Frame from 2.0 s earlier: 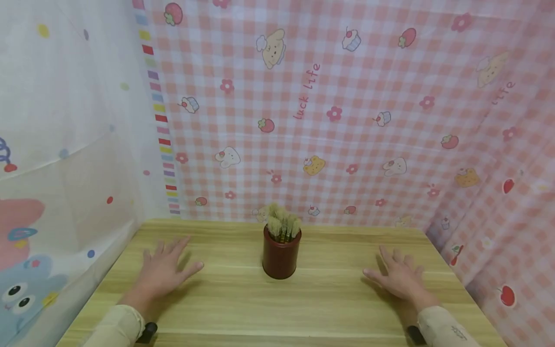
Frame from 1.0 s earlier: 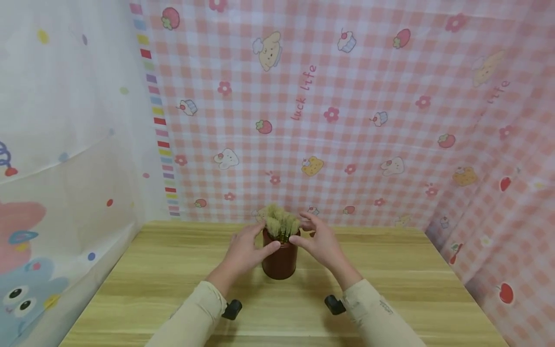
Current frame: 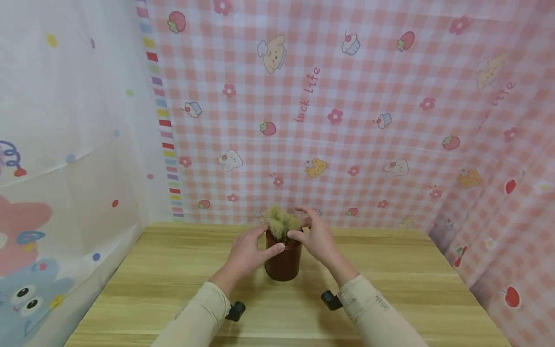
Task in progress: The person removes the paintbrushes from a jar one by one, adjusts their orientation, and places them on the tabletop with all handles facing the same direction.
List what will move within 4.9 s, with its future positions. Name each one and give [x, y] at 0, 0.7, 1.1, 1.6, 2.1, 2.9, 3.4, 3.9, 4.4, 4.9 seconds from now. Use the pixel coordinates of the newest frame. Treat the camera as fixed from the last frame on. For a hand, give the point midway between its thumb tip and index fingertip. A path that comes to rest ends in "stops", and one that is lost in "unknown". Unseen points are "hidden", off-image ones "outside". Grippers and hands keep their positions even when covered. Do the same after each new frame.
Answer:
narrow yellow-handled paintbrush: [292, 229] [319, 215] [330, 228] [329, 247] [326, 256] [315, 282] [309, 288] stops
right hand: [290, 217] [328, 189] [338, 201] [332, 216] [326, 225] [310, 248] [303, 256] stops

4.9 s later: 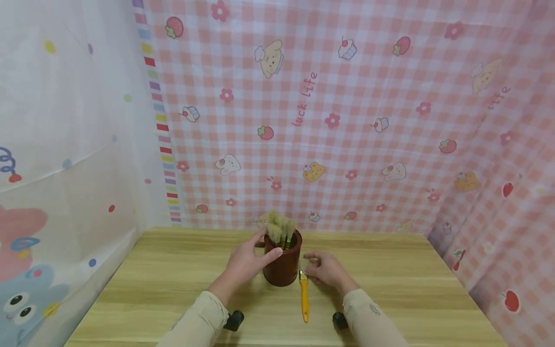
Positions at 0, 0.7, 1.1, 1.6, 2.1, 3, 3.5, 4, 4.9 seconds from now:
yellow-handled paintbrush: hidden hidden hidden hidden hidden hidden hidden [287, 222] [333, 230]
right hand: [300, 259] [300, 260] [300, 258] [300, 259] [308, 242] [284, 224] [285, 222] [290, 213] [339, 209]

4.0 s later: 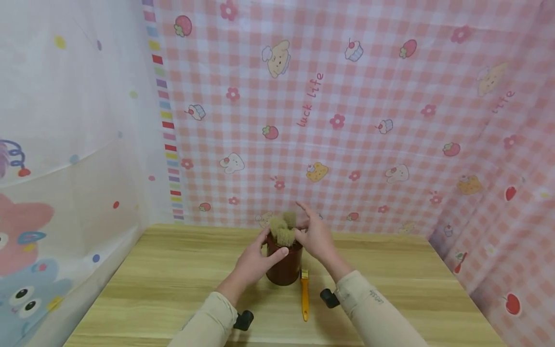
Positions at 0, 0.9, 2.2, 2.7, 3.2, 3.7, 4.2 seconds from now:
yellow-handled paintbrush: [290, 222] [335, 230] [318, 289] stops
right hand: [293, 213] [342, 210] [318, 259] [318, 260] [317, 260] [317, 258] [322, 254]

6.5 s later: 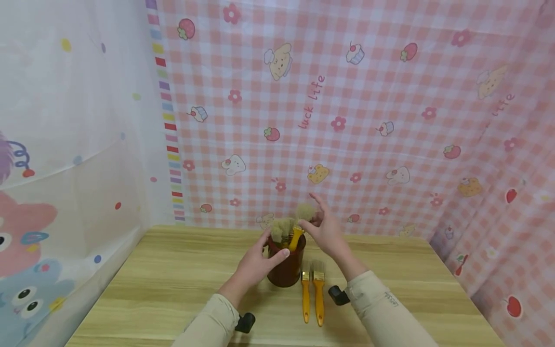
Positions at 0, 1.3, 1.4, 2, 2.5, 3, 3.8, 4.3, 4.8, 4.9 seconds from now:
yellow-handled paintbrush: [298, 229] [344, 244] [345, 249] [340, 290] [341, 292] [339, 292] stops
right hand: [301, 205] [345, 215] [345, 221] [335, 258] [335, 263] [333, 265] [329, 265] stops

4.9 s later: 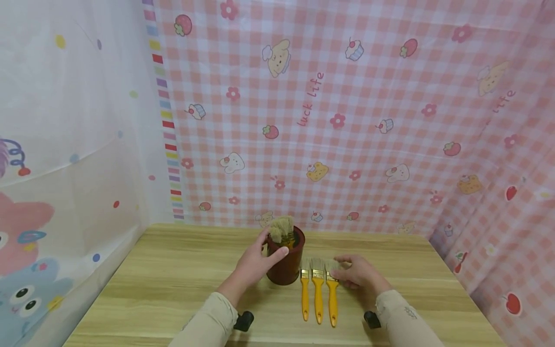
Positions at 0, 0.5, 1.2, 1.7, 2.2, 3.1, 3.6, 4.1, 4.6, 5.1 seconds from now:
right hand: [328, 262] [328, 260] [328, 260] [328, 260] [331, 247] [284, 219] [280, 222] [281, 221] [281, 221] [283, 213]

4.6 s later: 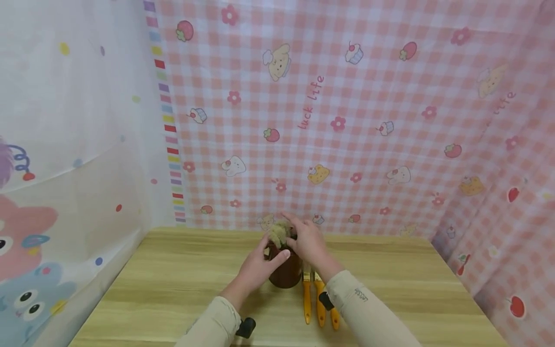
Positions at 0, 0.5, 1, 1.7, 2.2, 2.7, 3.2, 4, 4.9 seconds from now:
wide yellow-handled paintbrush: hidden [287, 225] [321, 204] [371, 250] [360, 286] [352, 295] stops
right hand: [282, 223] [285, 215] [323, 183] [366, 222] [352, 256] [343, 265] stops

